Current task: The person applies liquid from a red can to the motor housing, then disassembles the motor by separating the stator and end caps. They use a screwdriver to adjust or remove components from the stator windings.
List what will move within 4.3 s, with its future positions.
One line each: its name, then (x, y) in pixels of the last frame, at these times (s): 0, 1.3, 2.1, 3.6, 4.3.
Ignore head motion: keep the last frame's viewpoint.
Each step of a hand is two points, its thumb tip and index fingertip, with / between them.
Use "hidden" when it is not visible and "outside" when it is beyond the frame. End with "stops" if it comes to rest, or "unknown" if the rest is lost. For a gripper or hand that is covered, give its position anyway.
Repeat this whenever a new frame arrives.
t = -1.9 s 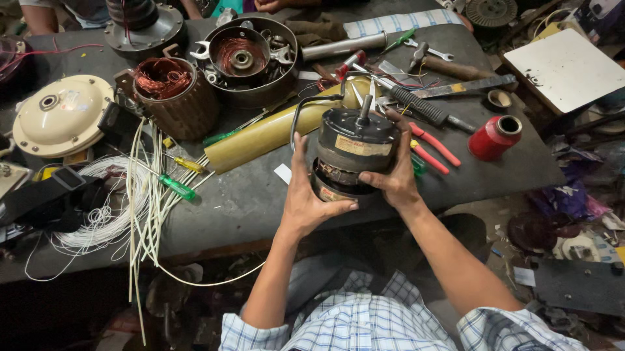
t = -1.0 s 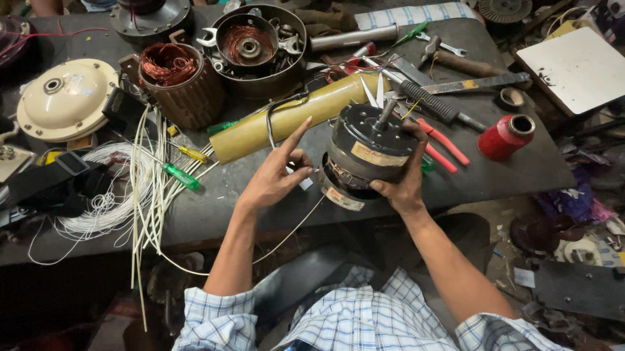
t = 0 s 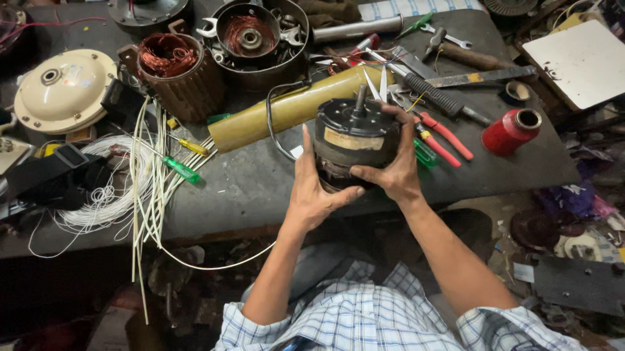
black electric motor: (355, 142) (333, 137) (322, 138) (325, 132) (326, 131)
red metal can: (510, 133) (510, 133) (510, 133) (378, 126) (372, 126)
left hand: (360, 194)/(297, 130) (334, 161)/(293, 110) (322, 153)/(293, 117) (324, 145)/(293, 112) (327, 145)/(293, 111)
right hand: (350, 173)/(383, 108) (366, 133)/(391, 72) (537, 152)/(567, 132) (364, 137)/(363, 93) (367, 136)/(352, 97)

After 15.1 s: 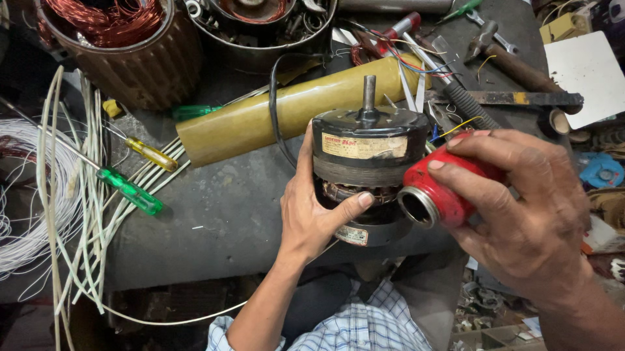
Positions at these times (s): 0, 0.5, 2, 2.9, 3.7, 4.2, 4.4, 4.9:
black electric motor: (368, 172) (368, 173) (368, 173) (369, 173) (372, 175) (395, 201) (410, 214) (427, 229)
red metal can: (441, 186) (441, 186) (441, 186) (442, 186) (532, 185) (553, 159) (552, 156) (579, 167)
left hand: (371, 198)/(311, 124) (371, 199)/(311, 123) (371, 200)/(311, 125) (372, 200)/(311, 124) (371, 202)/(313, 124) (380, 225)/(322, 127) (385, 235)/(332, 131) (382, 237)/(333, 135)
right hand: (436, 208)/(436, 166) (435, 204)/(436, 166) (434, 209)/(434, 165) (437, 206)/(438, 164) (491, 213)/(559, 143) (533, 168)/(578, 147) (533, 165)/(574, 145) (554, 171)/(599, 154)

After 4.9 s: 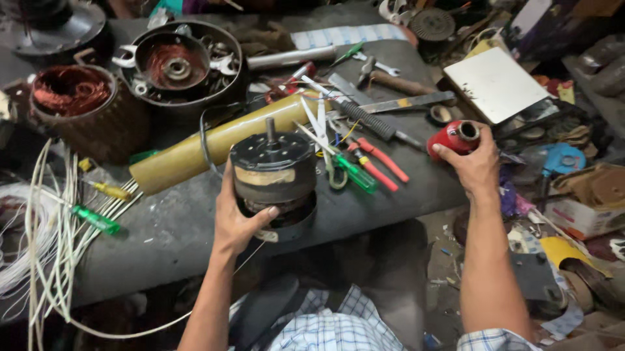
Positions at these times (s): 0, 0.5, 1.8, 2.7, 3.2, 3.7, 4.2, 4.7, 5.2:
black electric motor: (274, 183) (280, 191) (280, 163) stops
red metal can: (452, 140) (445, 153) (155, 243) outside outside hidden outside outside hidden
left hand: (278, 210)/(236, 150) (285, 233)/(227, 157) (181, 267)/(64, 234) outside outside unknown
right hand: (435, 147)/(464, 128) (433, 164)/(454, 141) (152, 283)/(139, 213) (156, 269)/(138, 240) (162, 252)/(146, 231) (171, 238)/(157, 221) (192, 218)/(185, 202) (202, 204)/(195, 190) (141, 251)/(134, 229)

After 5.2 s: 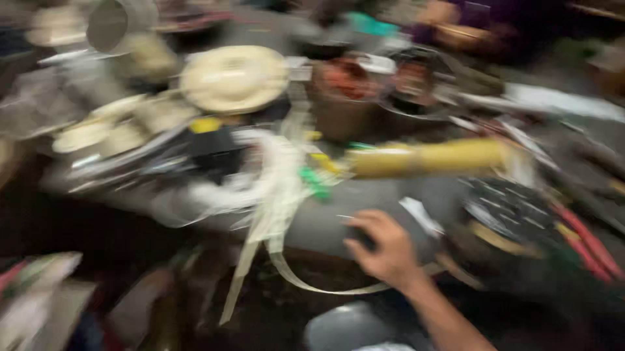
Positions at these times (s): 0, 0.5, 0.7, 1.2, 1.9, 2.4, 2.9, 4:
black electric motor: (503, 226) (503, 226) (503, 226) (489, 235) (438, 230) (442, 225) (438, 221) (435, 219)
right hand: (346, 242)/(350, 222) (474, 309)/(484, 295) (499, 308)/(566, 287) (471, 295)/(547, 253) (443, 283)/(488, 199) (441, 276)/(486, 189) (441, 260)/(474, 186) (437, 256)/(465, 184)

